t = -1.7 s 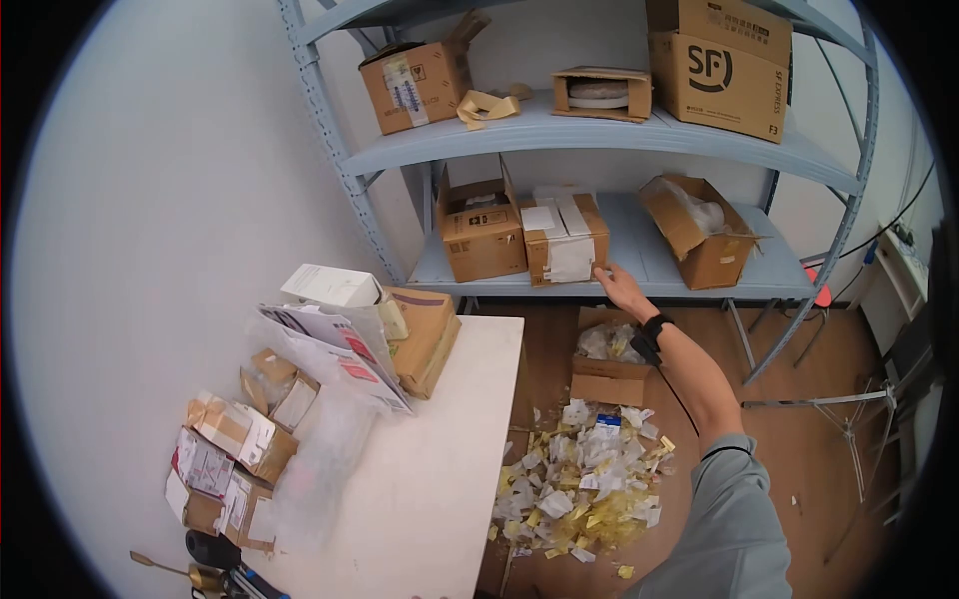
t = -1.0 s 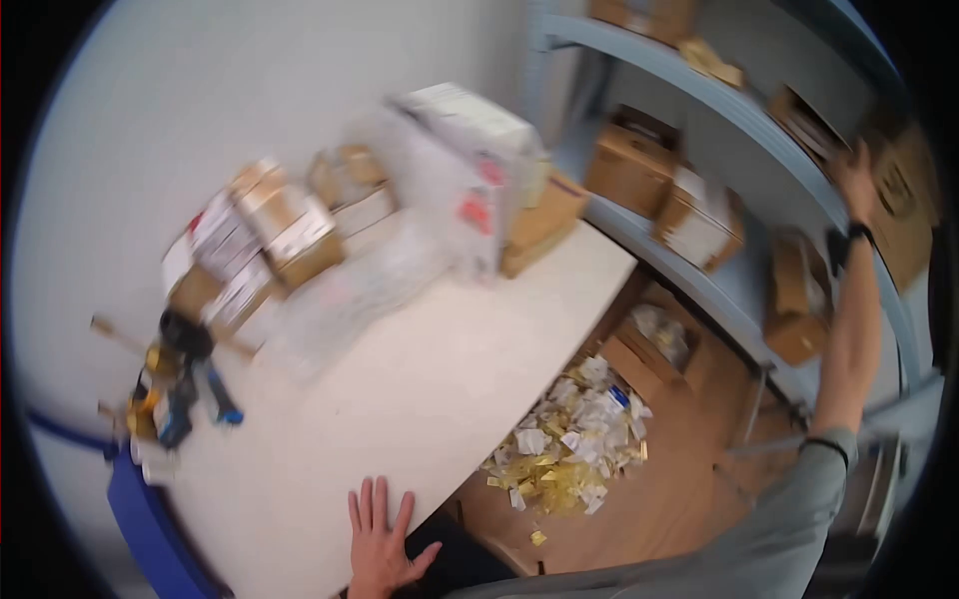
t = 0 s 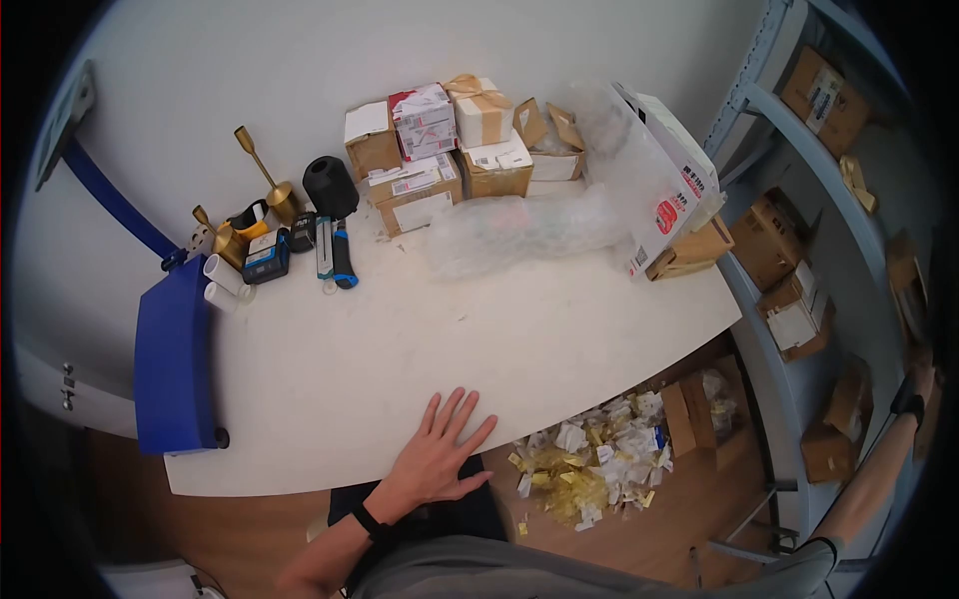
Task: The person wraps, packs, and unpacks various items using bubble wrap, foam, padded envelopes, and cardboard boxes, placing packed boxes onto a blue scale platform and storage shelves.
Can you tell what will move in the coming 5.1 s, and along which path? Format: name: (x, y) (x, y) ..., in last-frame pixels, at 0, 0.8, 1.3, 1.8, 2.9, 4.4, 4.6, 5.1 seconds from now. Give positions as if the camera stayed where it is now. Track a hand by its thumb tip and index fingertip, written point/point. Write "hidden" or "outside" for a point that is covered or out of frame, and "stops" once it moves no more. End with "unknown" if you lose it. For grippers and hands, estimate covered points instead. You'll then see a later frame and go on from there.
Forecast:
flat cardboard box with white labels: (908, 299) (743, 419) (332, 383) (329, 369) (331, 366) (307, 399) (308, 394) (334, 389)
left hand: (491, 476)/(494, 420) (434, 475)/(427, 414) (261, 490)/(231, 457) (284, 455)/(242, 430) (276, 449)/(246, 432) (261, 471)/(234, 442) (259, 473)/(236, 443) (232, 444)/(236, 425)

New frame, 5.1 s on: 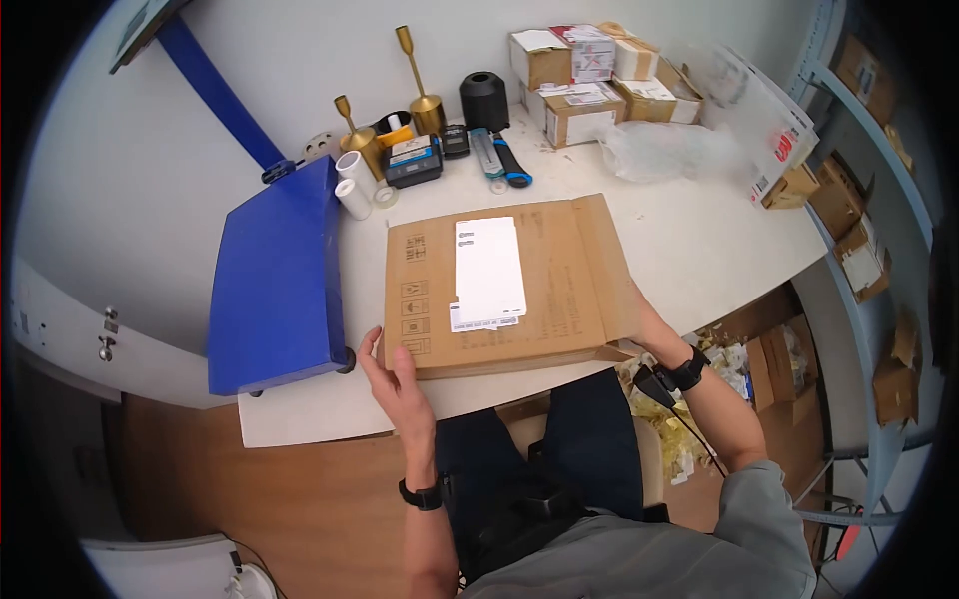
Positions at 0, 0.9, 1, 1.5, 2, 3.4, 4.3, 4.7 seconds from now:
flat cardboard box with white labels: (506, 289) (504, 304) (505, 327) (476, 373) (474, 400) (234, 263) (247, 266) (248, 270)
white foam sheet: hidden hidden hidden (617, 244) (649, 274) (622, 255) stops
wooden picture frame: hidden hidden hidden hidden (666, 272) (635, 250) stops
bubble wrap sheet with white label: hidden hidden hidden (645, 287) (665, 273) (633, 251) stops
left hand: (384, 349)/(383, 330) (381, 377)/(370, 346) (375, 381)/(370, 347) (341, 445)/(327, 385) (343, 474)/(338, 418) (164, 348)/(156, 331) (210, 364)/(176, 356) (320, 426)/(336, 444)
right hand: (579, 299)/(573, 269) (570, 314)/(557, 278) (599, 343)/(582, 303) (628, 319)/(606, 289) (705, 257)/(692, 257) (210, 168)/(261, 113) (292, 186)/(311, 165) (584, 295)/(577, 324)

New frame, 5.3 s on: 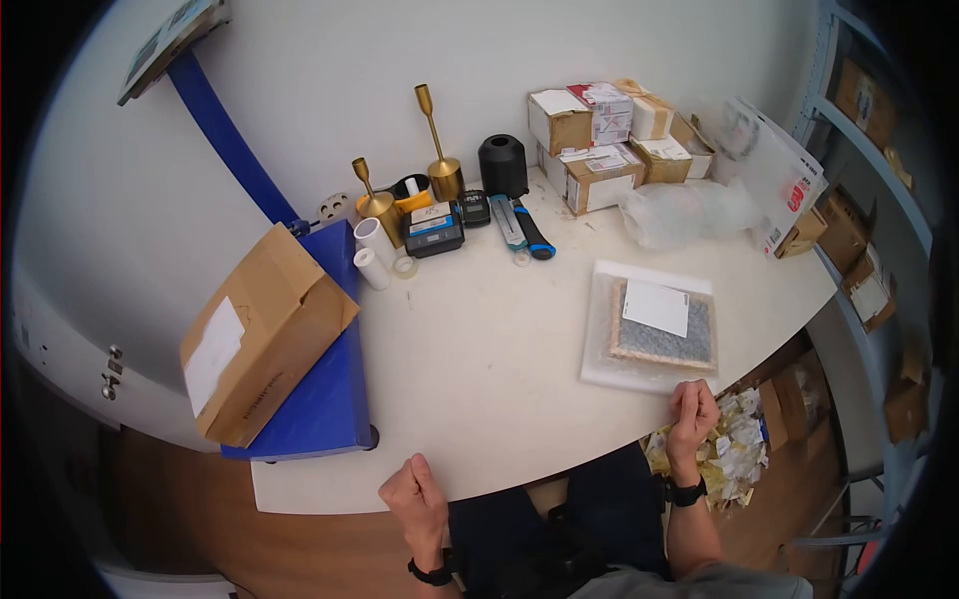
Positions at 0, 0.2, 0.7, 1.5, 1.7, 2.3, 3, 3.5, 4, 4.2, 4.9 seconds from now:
white foam sheet: (649, 328) (649, 328) (649, 328) (537, 360) (538, 360) (543, 374) stops
wooden picture frame: (661, 325) (661, 325) (662, 325) (547, 359) (540, 360) (541, 360) (541, 379) stops
bubble wrap sheet with white label: (659, 326) (659, 326) (660, 326) (546, 362) (539, 363) (540, 363) (541, 382) stops
left hand: (417, 456)/(421, 486) (416, 455)/(420, 486) (414, 454)/(415, 485) (515, 424)/(471, 388) (507, 425)/(465, 390) (510, 429)/(470, 383) (498, 443)/(480, 397) stops
right hand: (690, 384)/(678, 407) (688, 384)/(677, 407) (705, 349)/(726, 328) (596, 372)/(612, 333) (591, 379)/(605, 338) (592, 377)/(607, 336) (623, 378)/(613, 361) (627, 374)/(613, 359) (629, 371)/(613, 359) stops

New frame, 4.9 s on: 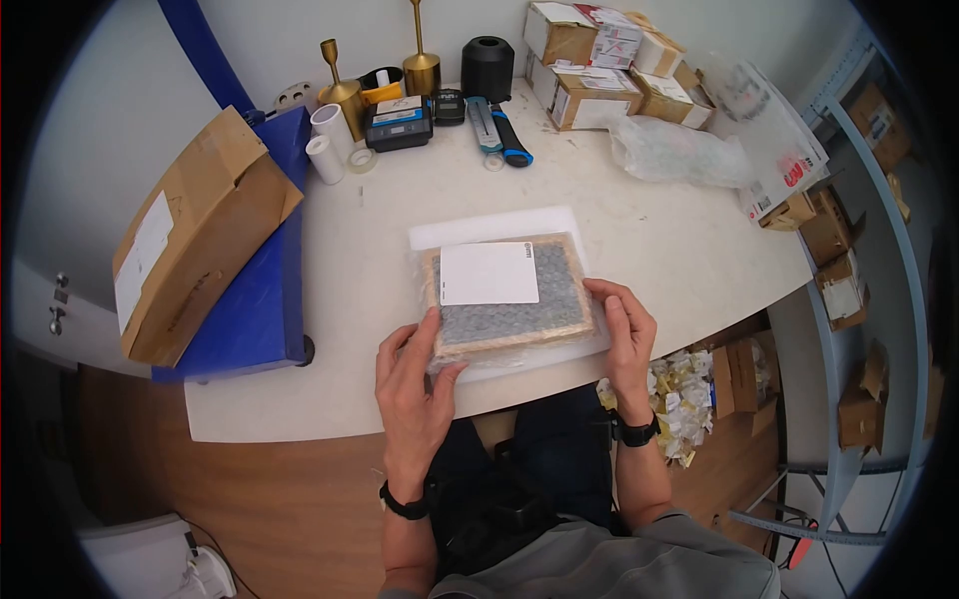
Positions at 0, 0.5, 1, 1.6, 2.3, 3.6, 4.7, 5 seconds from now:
white foam sheet: (503, 294) (503, 294) (503, 294) (503, 294) (503, 306) (428, 341) (135, 179) (152, 233)
wooden picture frame: (506, 294) (505, 294) (504, 300) (512, 250) (613, 253) (600, 271) stops
bubble wrap sheet with white label: (506, 297) (506, 298) (506, 302) (503, 265) (589, 248) (602, 273) (576, 278) (576, 278)
left hand: (454, 362)/(433, 312) (454, 361)/(438, 314) (455, 357)/(438, 314) (421, 292)/(397, 263) (550, 400)/(522, 314) (525, 420)/(560, 353) (139, 276)/(143, 200) (180, 295)/(151, 223)
right hand: (611, 296)/(589, 284) (612, 289)/(589, 282) (612, 292)/(599, 267) (583, 264)/(584, 227) (651, 224)/(634, 233) (698, 285)/(724, 256) (636, 316)/(639, 261) (634, 302)/(653, 254)

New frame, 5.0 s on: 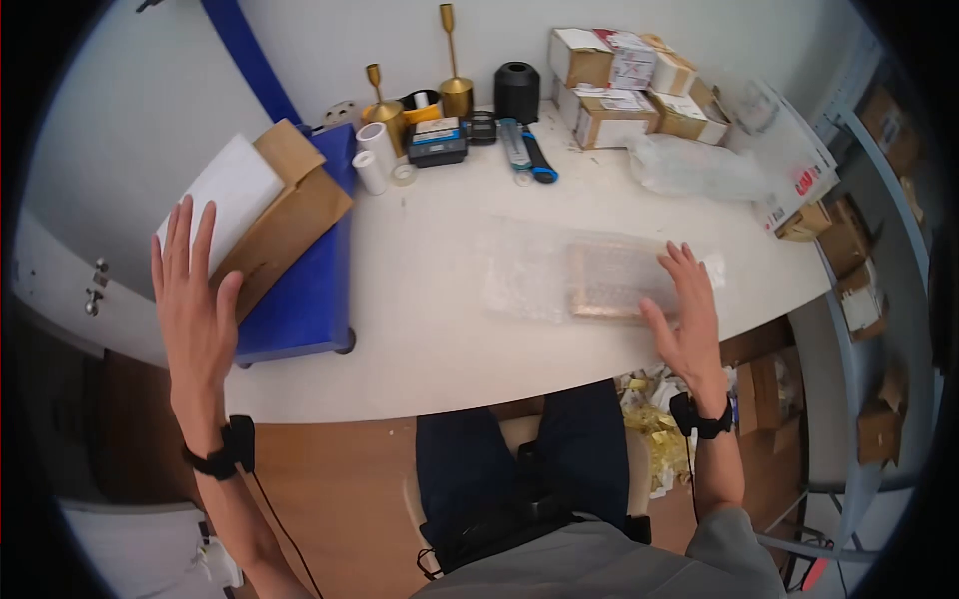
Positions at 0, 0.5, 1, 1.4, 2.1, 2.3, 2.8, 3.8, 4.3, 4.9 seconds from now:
wooden picture frame: (617, 279) (609, 295) (587, 353) (585, 354) (580, 307) (577, 305) (607, 342) (561, 358) (543, 281) (517, 255)
bubble wrap sheet with white label: (596, 274) (599, 290) (566, 353) (562, 319) (554, 281) (553, 277) (547, 280) (557, 287) (604, 289) (606, 290)
left hand: (246, 270)/(223, 207) (534, 353)/(564, 303) (493, 348)/(486, 337) (559, 340)/(548, 281) (543, 365)/(563, 271) (532, 361)/(563, 273) (550, 383)/(588, 339) (550, 415)/(578, 357) (549, 335)/(564, 299) (565, 323)/(550, 288)
right hand: (647, 302)/(664, 258) (630, 325)/(642, 277) (644, 309)/(639, 272) (618, 327)/(621, 291) (590, 254)/(575, 236) (586, 232)/(566, 237) (590, 275)/(562, 240) (596, 252)/(585, 211) (659, 303)/(683, 282) (653, 308)/(652, 266)

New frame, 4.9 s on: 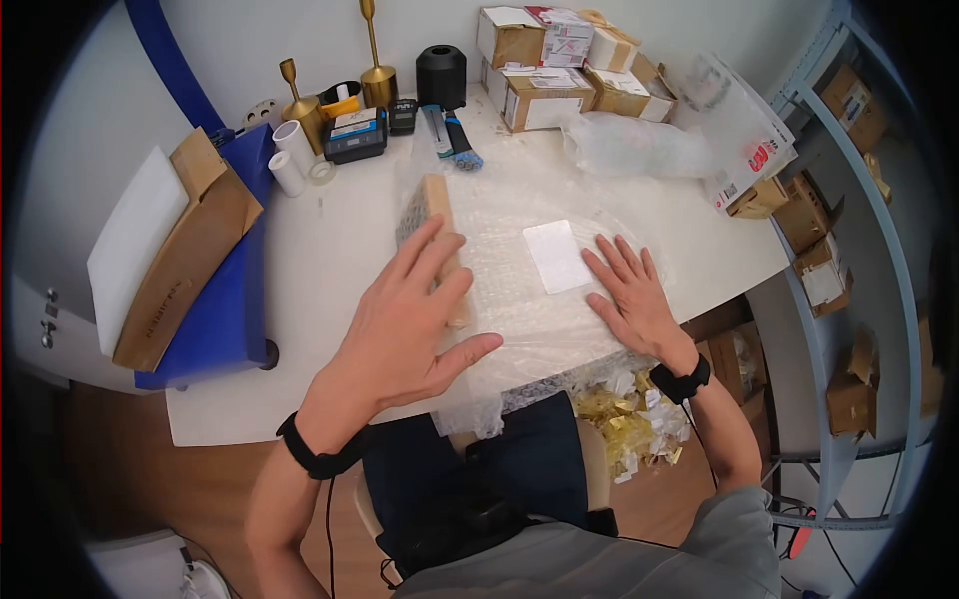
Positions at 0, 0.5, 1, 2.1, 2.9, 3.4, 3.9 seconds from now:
wooden picture frame: (432, 252) (376, 302) stops
bubble wrap sheet with white label: (532, 285) (494, 294) (501, 307) (501, 307) (501, 307) (482, 301) (485, 297)
left hand: (482, 327)/(463, 288) (352, 363)/(365, 328) (438, 383)/(439, 331) (453, 582)/(522, 579) (331, 530)/(325, 448) (437, 352)/(416, 295) (354, 341)/(339, 287)

